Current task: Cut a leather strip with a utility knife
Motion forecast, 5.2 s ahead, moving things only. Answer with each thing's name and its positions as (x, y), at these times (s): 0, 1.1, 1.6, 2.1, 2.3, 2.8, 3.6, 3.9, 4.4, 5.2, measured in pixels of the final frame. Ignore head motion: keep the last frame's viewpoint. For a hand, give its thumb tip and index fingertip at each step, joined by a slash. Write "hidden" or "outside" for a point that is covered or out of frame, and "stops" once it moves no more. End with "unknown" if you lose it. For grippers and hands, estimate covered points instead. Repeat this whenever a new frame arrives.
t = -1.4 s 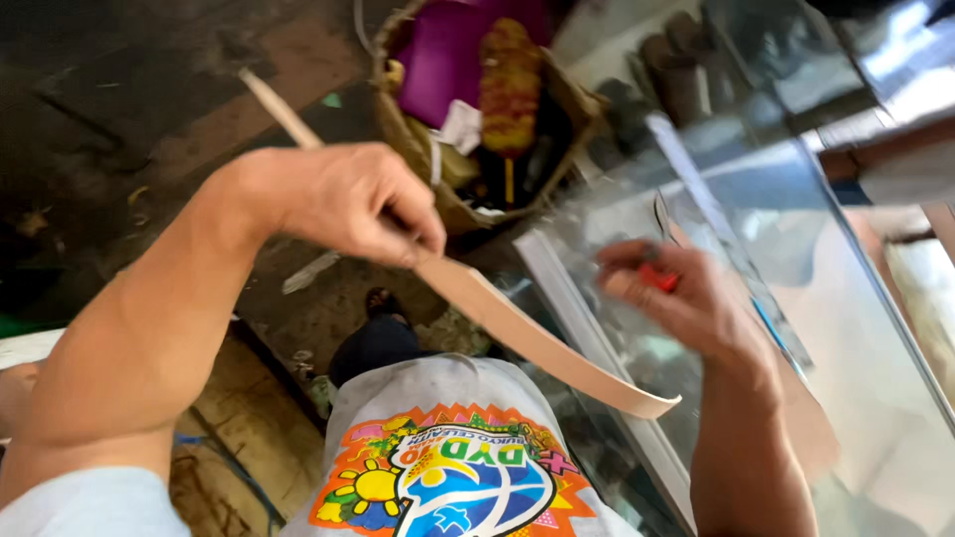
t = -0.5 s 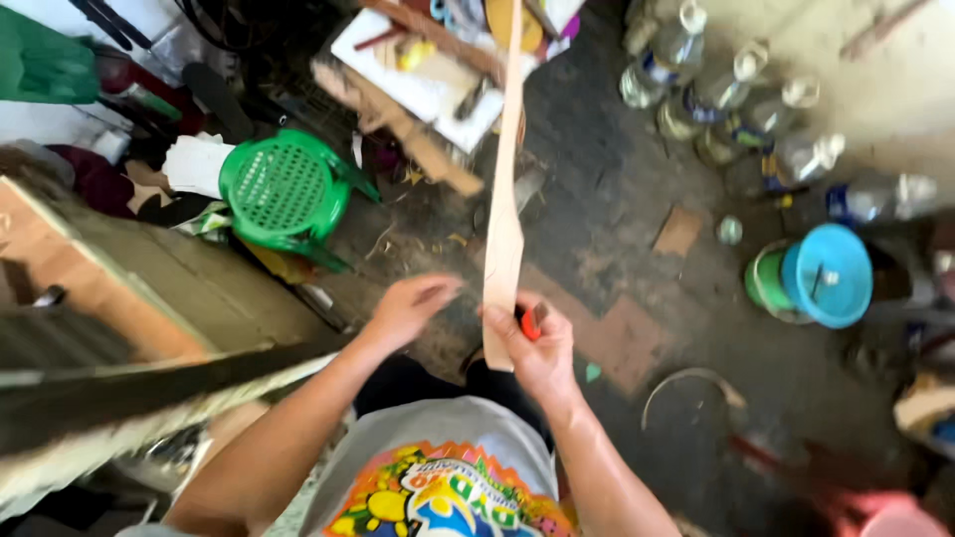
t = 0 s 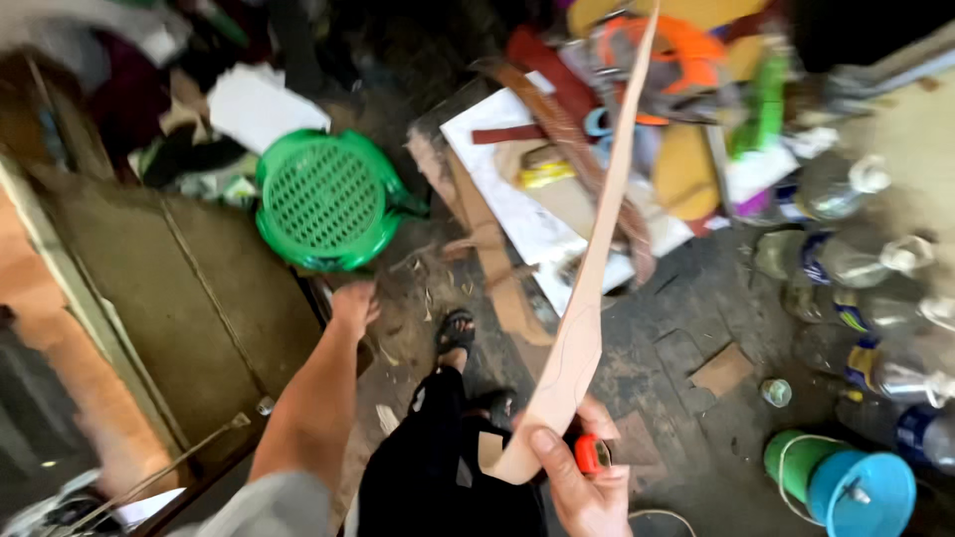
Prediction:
tan leather strip: (576, 343) (670, 281) (630, 268) (590, 256) (511, 226) (403, 127) (430, 155) stops
red and black utility knife: (592, 453) (692, 363) (624, 340) (560, 319) (466, 283) (372, 245) (415, 237) (416, 238) (418, 216) (417, 217)
green plastic stool: (324, 200) (392, 281) (366, 274) (341, 228) (326, 203) stops
left hand: (360, 284)/(366, 283) (399, 315)/(361, 305) (436, 283)/(442, 255) (528, 222)/(523, 225) (411, 157)/(416, 162) (378, 151)/(409, 114) (401, 154)/(414, 154) (400, 159)/(411, 156) stops
right hand: (539, 433)/(543, 407) (652, 352)/(684, 345) unknown

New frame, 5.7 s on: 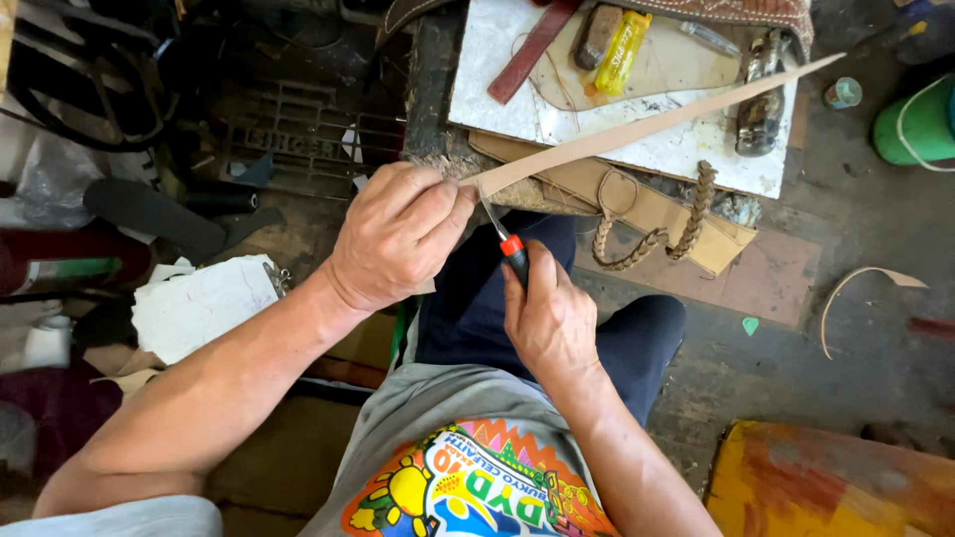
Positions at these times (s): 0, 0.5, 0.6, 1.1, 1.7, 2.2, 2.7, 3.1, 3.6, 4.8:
tan leather strip: (495, 179) (465, 196) (456, 190) (464, 231) (464, 253) (462, 249) (465, 257) (462, 261) (460, 268) (422, 310)
red and black utility knife: (512, 248) (504, 214) (506, 232) (522, 249) (506, 223) (511, 251) (506, 254) (508, 246) (503, 245) (488, 244)
left hand: (477, 194)/(471, 198) (469, 201)/(470, 198) (455, 201)/(464, 195) (454, 169)/(427, 123) (460, 239)/(466, 222) (462, 233)/(461, 212) (457, 232)/(461, 210) (448, 228)/(463, 210) (447, 218)/(465, 206) (442, 217)/(450, 210)
right hand: (503, 271)/(524, 245) (496, 243)/(508, 228) (489, 269)/(500, 248) (449, 294)/(474, 268) (468, 279)/(476, 264) (507, 274)/(503, 260) (501, 275)/(500, 256) (502, 267)/(502, 247) (496, 261)/(496, 240) (480, 258)/(480, 240)

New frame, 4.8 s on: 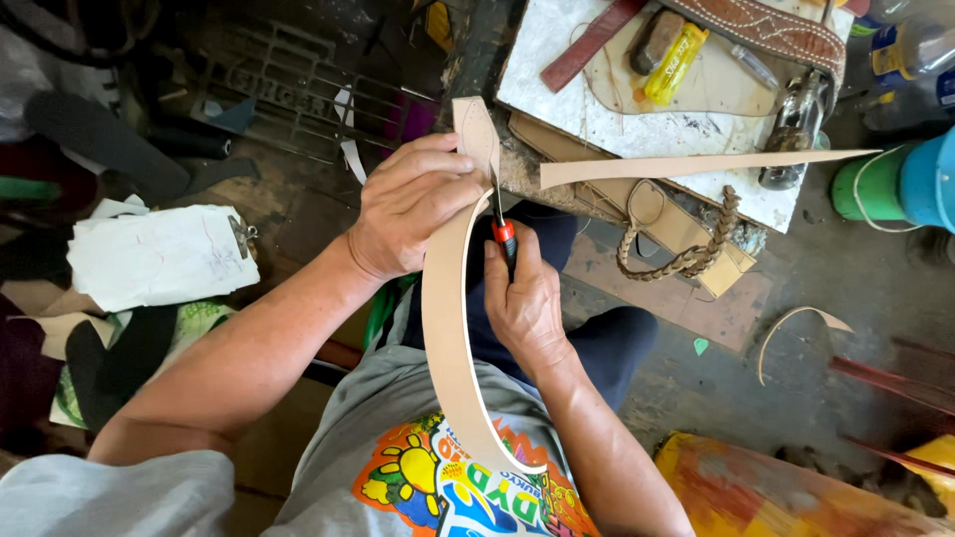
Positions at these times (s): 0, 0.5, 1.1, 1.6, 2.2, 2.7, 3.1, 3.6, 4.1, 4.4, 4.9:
tan leather strip: (445, 291) (437, 307) (495, 318) (485, 317) (484, 314) (477, 323) (513, 324) (530, 326) (494, 334) (474, 327) (423, 321)
red and black utility knife: (503, 233) (497, 229) (524, 245) hidden hidden (512, 223) (513, 222) (515, 221) (516, 220) (510, 216) (507, 205)
left hand: (483, 196)/(489, 191) (472, 213)/(481, 187) (492, 219)/(494, 201) (481, 219)/(492, 198) (487, 209)/(485, 194) (491, 201)/(496, 168) (501, 202)/(501, 182) (506, 202)/(506, 180) (504, 190)/(506, 186) (506, 192)/(503, 186) (485, 215)/(494, 199)
right hand: (493, 246)/(496, 227) (483, 241)/(490, 222) (500, 279)/(513, 241) (483, 274)/(503, 239) (478, 260)/(494, 235) (486, 250)/(510, 213) (487, 268)/(500, 237) (494, 239)/(504, 208) (503, 239)/(524, 211) (504, 227)/(519, 202) (505, 223)/(520, 222)

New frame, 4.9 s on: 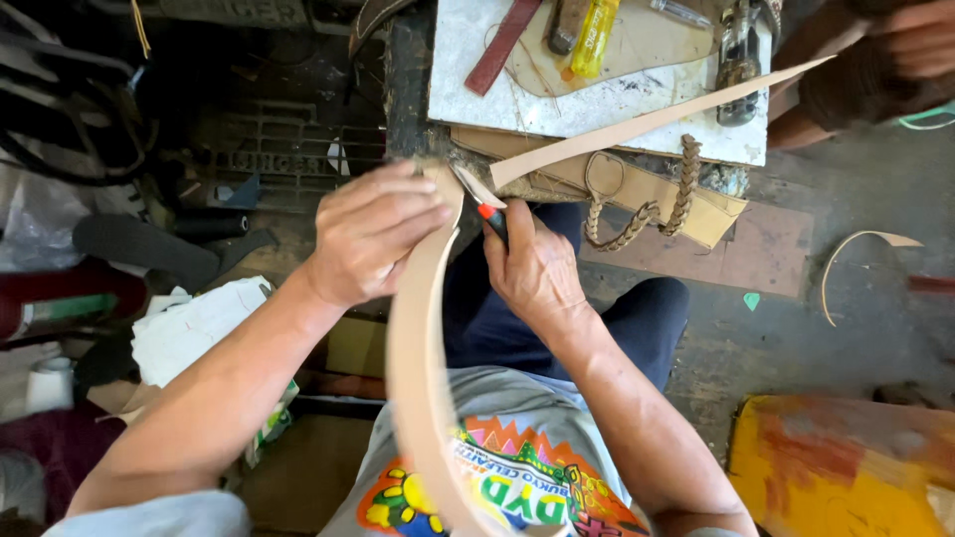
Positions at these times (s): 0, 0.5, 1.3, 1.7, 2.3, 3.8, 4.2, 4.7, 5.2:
tan leather strip: (415, 340) (393, 340) (404, 351) (400, 346) (403, 344) (374, 332) (370, 331) (359, 334) (330, 359)
red and black utility knife: (486, 212) (499, 238) (483, 241) (506, 246) (489, 239) (491, 229) (487, 222) (486, 217) (511, 205)
left hand: (446, 229)/(455, 211) (441, 236)/(452, 211) (446, 186)/(458, 223) (443, 181)/(456, 223) (439, 180)/(455, 218) (439, 183)/(446, 223) (441, 184)/(446, 225) (440, 186)/(441, 228) (437, 210)/(432, 232)
right hand: (488, 229)/(503, 224) (464, 260)/(459, 255) (454, 275)/(458, 279) (501, 264)/(504, 245) (484, 255)/(492, 243) (485, 241)/(495, 239) (479, 235)/(496, 231) (478, 228)/(494, 231) (507, 214)/(475, 224)

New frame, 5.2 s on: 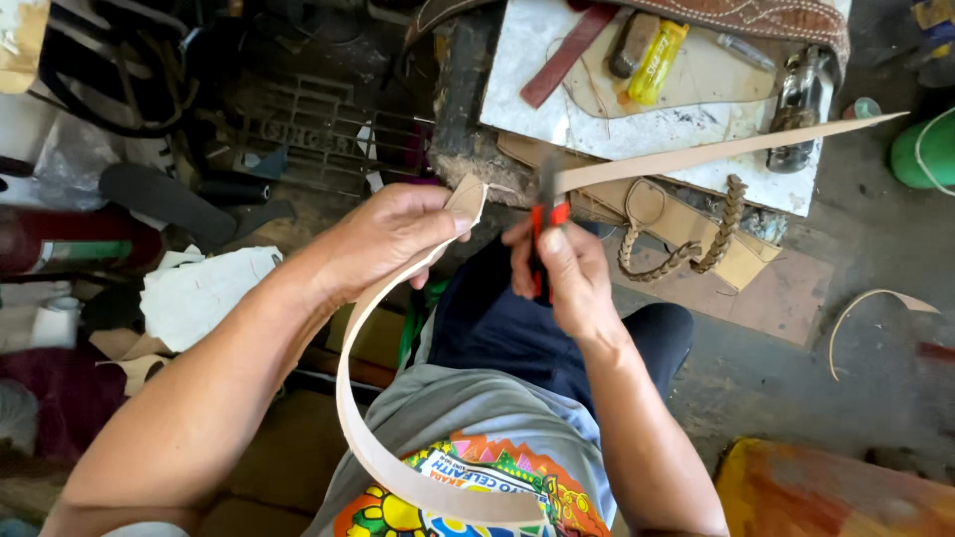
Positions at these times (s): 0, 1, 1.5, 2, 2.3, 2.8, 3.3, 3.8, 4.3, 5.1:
tan leather strip: (348, 351) (463, 237) (434, 123) (417, 130) stops
red and black utility knife: (546, 224) (538, 215) (561, 214) (532, 263) (531, 260) (527, 260) (526, 259) (526, 260) (528, 262) (526, 269)
left hand: (473, 219)/(464, 240) (472, 257)/(413, 245) (487, 202)/(493, 188) (499, 191)/(495, 192) (504, 189)/(495, 193) (504, 190)/(494, 194) (504, 189)/(495, 196) (503, 190)/(492, 197) (503, 190)/(494, 195) (499, 199)/(499, 194)
right hand: (541, 232)/(507, 237) (478, 239)/(482, 238) (506, 229)/(513, 220) (523, 281)/(519, 264) (519, 280)/(513, 266) (516, 281)/(509, 267) stops

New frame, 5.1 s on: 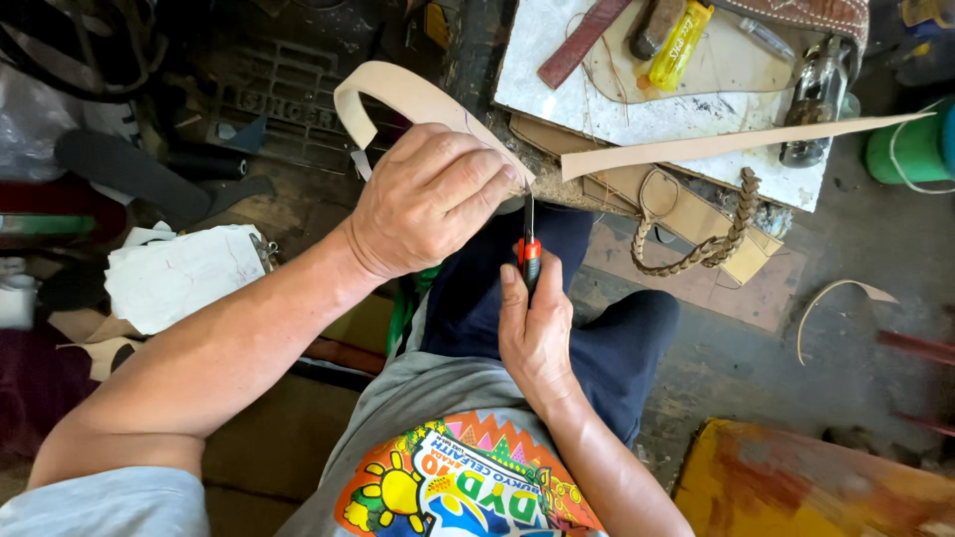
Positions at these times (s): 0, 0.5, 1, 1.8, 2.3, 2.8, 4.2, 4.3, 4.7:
tan leather strip: (425, 100) (400, 99) (404, 110) (416, 107) (426, 104) (428, 104) (447, 94) stops
red and black utility knife: (528, 251) (539, 233) (554, 211) (534, 221) (528, 233) (532, 219) (516, 242) (515, 237) (511, 223)
left hand: (514, 176)/(511, 171) (511, 171)/(510, 173) (523, 169)/(515, 166) (515, 179)/(512, 174) (515, 179)/(512, 184) (513, 183)/(511, 179) (506, 190)/(499, 186) (507, 189)/(499, 185) (502, 197)/(496, 188)
right hand: (511, 267)/(516, 249) (525, 246)/(531, 235) (545, 226)/(554, 222) (527, 242)/(534, 235) (515, 241)/(524, 229) (522, 231)/(535, 224) (503, 250)/(515, 237) (502, 244)/(515, 233) (501, 234)/(514, 225)

